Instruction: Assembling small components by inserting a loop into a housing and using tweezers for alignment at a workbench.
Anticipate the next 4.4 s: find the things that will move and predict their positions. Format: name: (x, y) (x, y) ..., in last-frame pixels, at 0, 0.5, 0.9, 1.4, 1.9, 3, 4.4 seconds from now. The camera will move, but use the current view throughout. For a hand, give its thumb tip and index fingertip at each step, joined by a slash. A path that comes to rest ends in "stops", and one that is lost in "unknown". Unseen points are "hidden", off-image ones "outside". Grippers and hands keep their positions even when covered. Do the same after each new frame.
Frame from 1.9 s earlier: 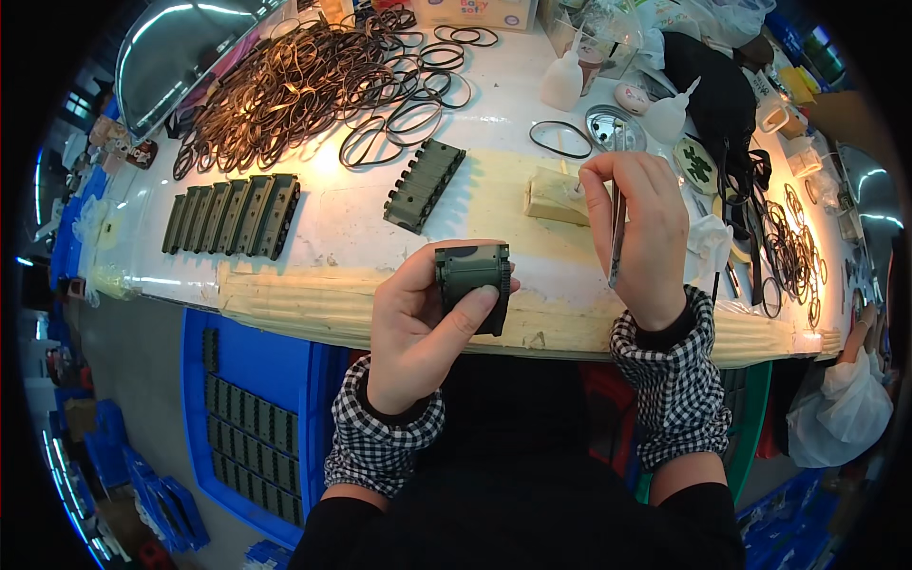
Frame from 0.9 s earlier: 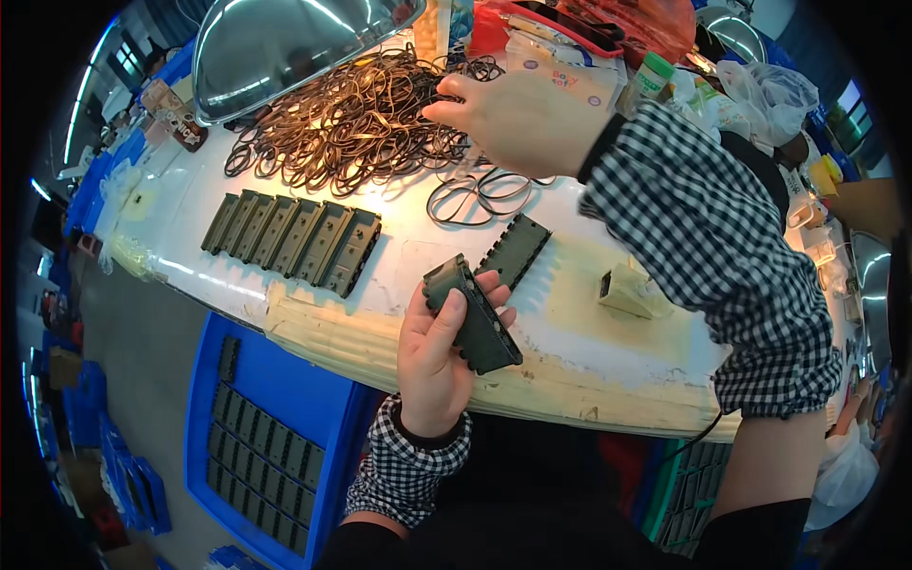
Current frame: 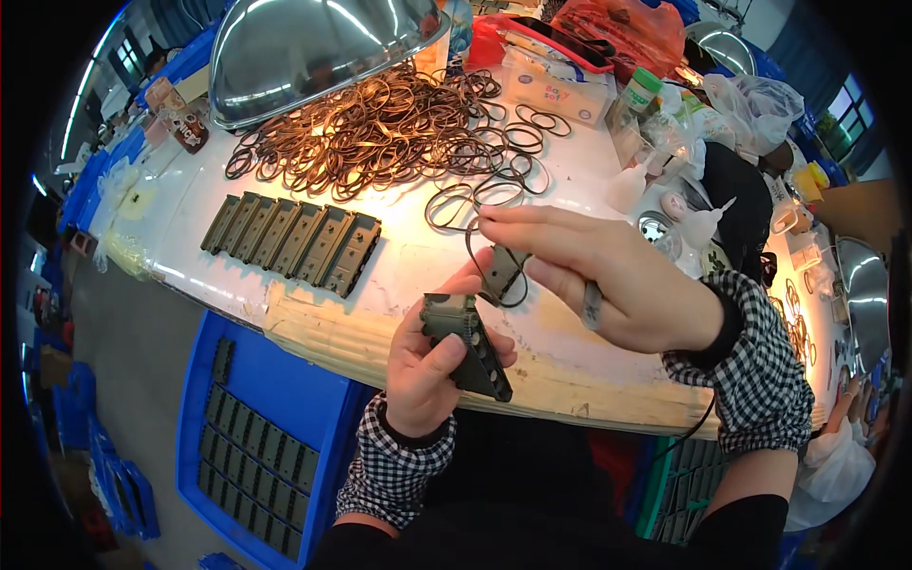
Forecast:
green camouflage toy tank hull: (465, 345) (477, 399) (495, 410) (523, 436) (514, 430) (504, 430) (514, 364)
metal tweezers: (591, 304) (665, 328) (671, 333) (679, 341) (694, 373) (640, 387) (703, 363)
black rubber track loop: (496, 266) (547, 361) (565, 368) (586, 397) (581, 406) (570, 395) (645, 339)
left hand: (448, 337)/(463, 272) (441, 374)/(484, 311) (464, 392)/(509, 329) (509, 442)/(550, 391) (501, 439)/(533, 401) (481, 406)/(543, 351) (481, 338)/(523, 309)
right hand: (534, 262)/(497, 228) (593, 352)/(594, 337) (607, 354)/(597, 333) (617, 360)/(598, 336) (619, 393)/(609, 359) (592, 375)/(586, 363) (660, 339)/(647, 342)

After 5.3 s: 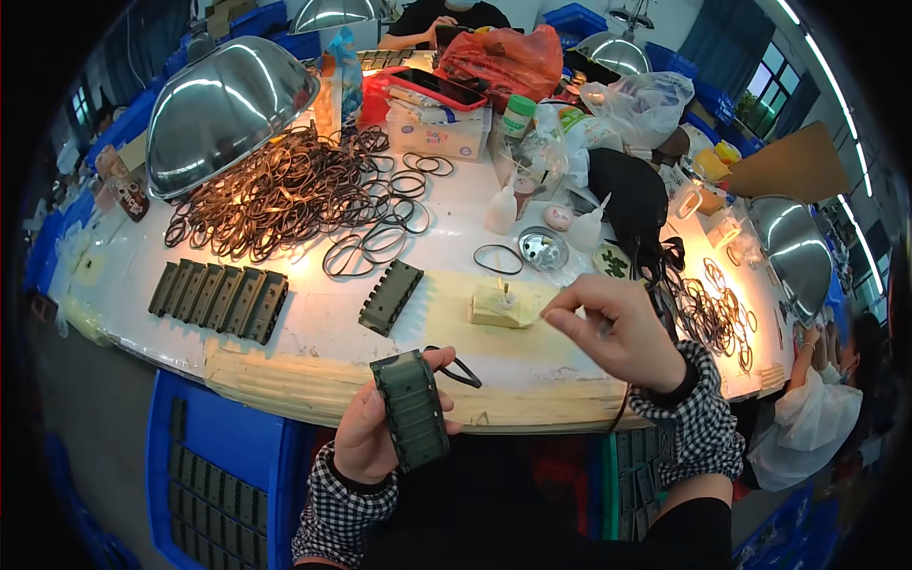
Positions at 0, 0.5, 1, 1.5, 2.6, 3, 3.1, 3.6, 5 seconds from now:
green camouflage toy tank hull: (410, 409) (369, 378) (358, 383) (366, 377) (391, 361) (404, 404) (394, 424) (367, 432) (406, 394)
metal tweezers: (600, 325) hidden hidden hidden hidden (585, 412) (553, 389) (512, 364) (534, 354)
black rubber track loop: (455, 369) (410, 335) (399, 337) (409, 334) (413, 317) (448, 359) (445, 382) (438, 405) (458, 373)
translucent white plastic bag: (641, 108) (654, 108) (638, 110) (626, 130) stops
left hand: (371, 388)/(432, 351) (321, 356)/(379, 326) (311, 365)/(370, 332) (317, 359)/(377, 325) (358, 353)/(396, 309) (361, 404)/(428, 349) (345, 430)/(427, 371) (308, 428)/(409, 397) (403, 393)/(397, 343)
right hand: (560, 315)/(563, 309) (698, 102)/(697, 97) (670, 88)/(670, 91) (600, 157)/(604, 164) (623, 137)/(619, 140) (518, 388)/(511, 377) (491, 368)/(479, 360) (449, 387)/(447, 394) (476, 360)/(456, 361)

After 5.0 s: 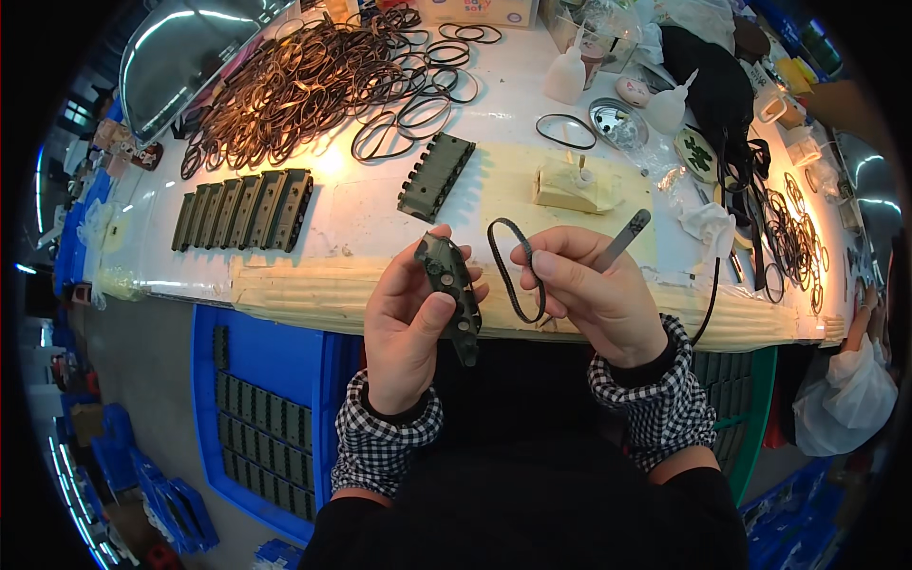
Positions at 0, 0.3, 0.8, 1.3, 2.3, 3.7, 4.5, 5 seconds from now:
green camouflage toy tank hull: (450, 296) (448, 344) (436, 340) (450, 299) (475, 265) (458, 258) (493, 319) (493, 326)
metal tweezers: (613, 249) (604, 249) (587, 261) (628, 253) (588, 264) (539, 285) (573, 310) (589, 296)
black rubber track loop: (516, 269) (539, 274) (525, 282) (536, 255) (499, 238) (498, 243) (521, 316) (525, 312)
left hand: (446, 296)/(438, 234) (402, 343)/(488, 265) (363, 339)/(474, 261) (444, 305)/(437, 227) (496, 289)/(444, 215) (479, 281)/(429, 209) (482, 326)/(497, 254) (484, 338)/(509, 267)
right hand: (540, 253)/(513, 254) (553, 244)/(535, 263) (547, 254)/(526, 279) (543, 256)/(531, 256) (515, 256)/(524, 252) (496, 275)/(506, 256) (518, 253)/(507, 245) (521, 252)/(522, 247)

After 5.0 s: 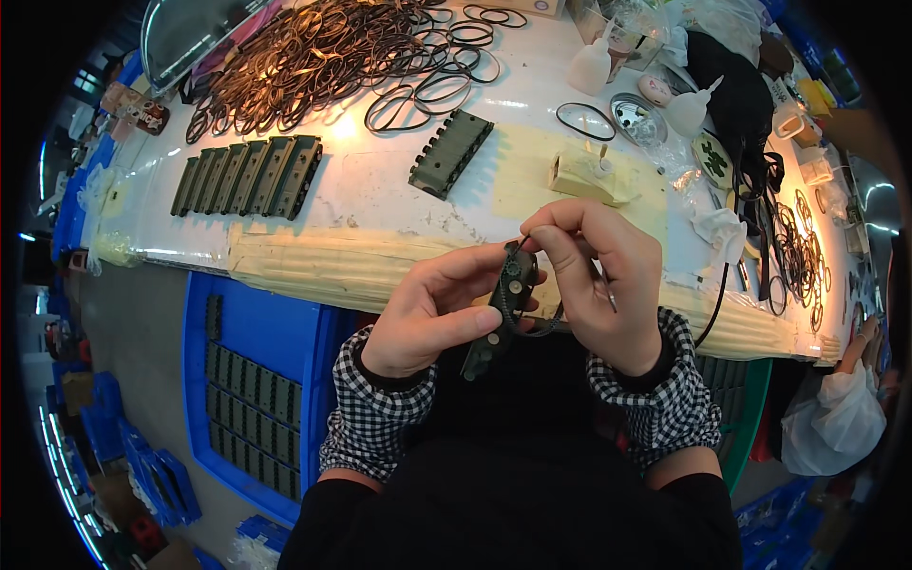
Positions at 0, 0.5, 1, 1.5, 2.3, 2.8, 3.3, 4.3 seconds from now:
green camouflage toy tank hull: (500, 309) (495, 307) (504, 288) (508, 291) (503, 293) (497, 295) (499, 295) (510, 291)
metal tweezers: (603, 285) (605, 292) (596, 316) (604, 316) (586, 326) (582, 312) (569, 339) (571, 342)
black rubber track loop: (534, 296) (529, 297) (527, 301) (521, 310) stops
left hand: (491, 320)/(520, 250) (484, 311)/(524, 252) (487, 282)/(520, 257) (494, 286)/(526, 257) (493, 282)/(515, 248) (486, 268)/(513, 232) (489, 274)/(512, 238) (503, 289)/(526, 257)
right hand: (536, 234)/(538, 230) (528, 256)/(530, 242) (529, 269)/(530, 253) (530, 264)/(529, 252) (524, 274)/(516, 253) (522, 261)/(519, 246) (530, 280)/(515, 252) (545, 291)/(522, 263)

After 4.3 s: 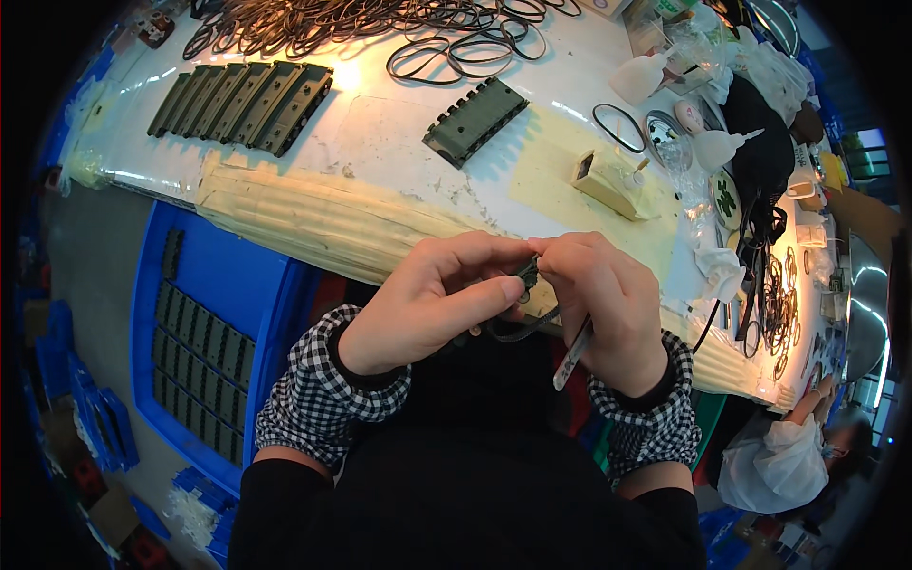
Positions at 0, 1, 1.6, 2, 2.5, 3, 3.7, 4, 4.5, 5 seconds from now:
metal tweezers: (574, 352) (582, 349) (571, 352) (576, 342) (578, 340) (589, 328) (598, 304) (612, 297) (597, 324) (596, 317)
black rubber track loop: (523, 312) (527, 314) (524, 311) (522, 309) (522, 307) (539, 292) (550, 283) (551, 287) (538, 293) (537, 284)
left hand: (516, 282)/(540, 251) (521, 284)/(538, 247) (519, 270)/(530, 233) (511, 262)/(526, 226) (510, 260)/(528, 222) (521, 252)/(529, 184) (524, 252)/(534, 203) (524, 259)/(541, 207) (513, 259)/(535, 215) (511, 244)/(532, 211)
right hand: (553, 291)/(544, 259) (552, 283)/(551, 261) (542, 280)/(552, 261) (540, 266)/(552, 259) (539, 264)/(547, 251) (550, 250)/(554, 230) (553, 245)/(554, 225) (551, 246)/(551, 226) (546, 250)/(545, 234) (546, 248)/(545, 232)

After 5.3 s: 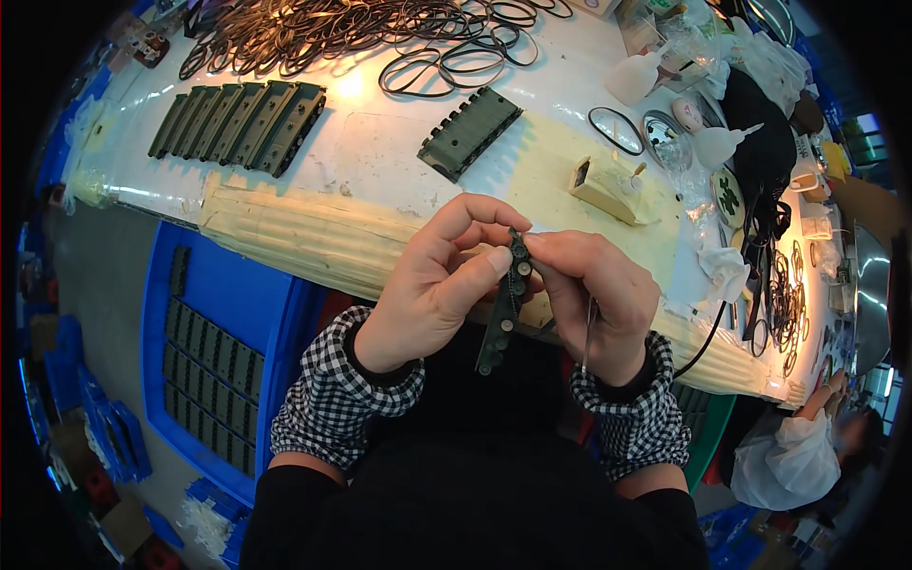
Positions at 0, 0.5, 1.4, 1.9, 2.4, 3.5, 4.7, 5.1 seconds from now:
green camouflage toy tank hull: (506, 302) (514, 297) (498, 267) (494, 261) (499, 265) (499, 268) (497, 256) (500, 258)
metal tweezers: (589, 331) (595, 320) (583, 329) (588, 380) (568, 371) (530, 411) (511, 394) (516, 397)
black rubber track loop: (533, 295) (537, 288) (524, 261) (517, 254) (505, 262) (508, 267) (507, 257) (510, 259)
left hand: (504, 252)/(522, 219) (499, 252)/(517, 220) (478, 208)/(499, 196) (476, 194)/(495, 186) (486, 198)/(505, 197) (505, 201)/(509, 197) (495, 193)/(506, 184) (499, 191)/(512, 184)
right hand: (538, 264)/(534, 242) (539, 264)/(535, 237) (533, 277)/(535, 252) (528, 322)/(536, 305) (499, 336)/(503, 324) (504, 347)/(509, 336) (517, 327)/(516, 320) (515, 334)/(514, 326)

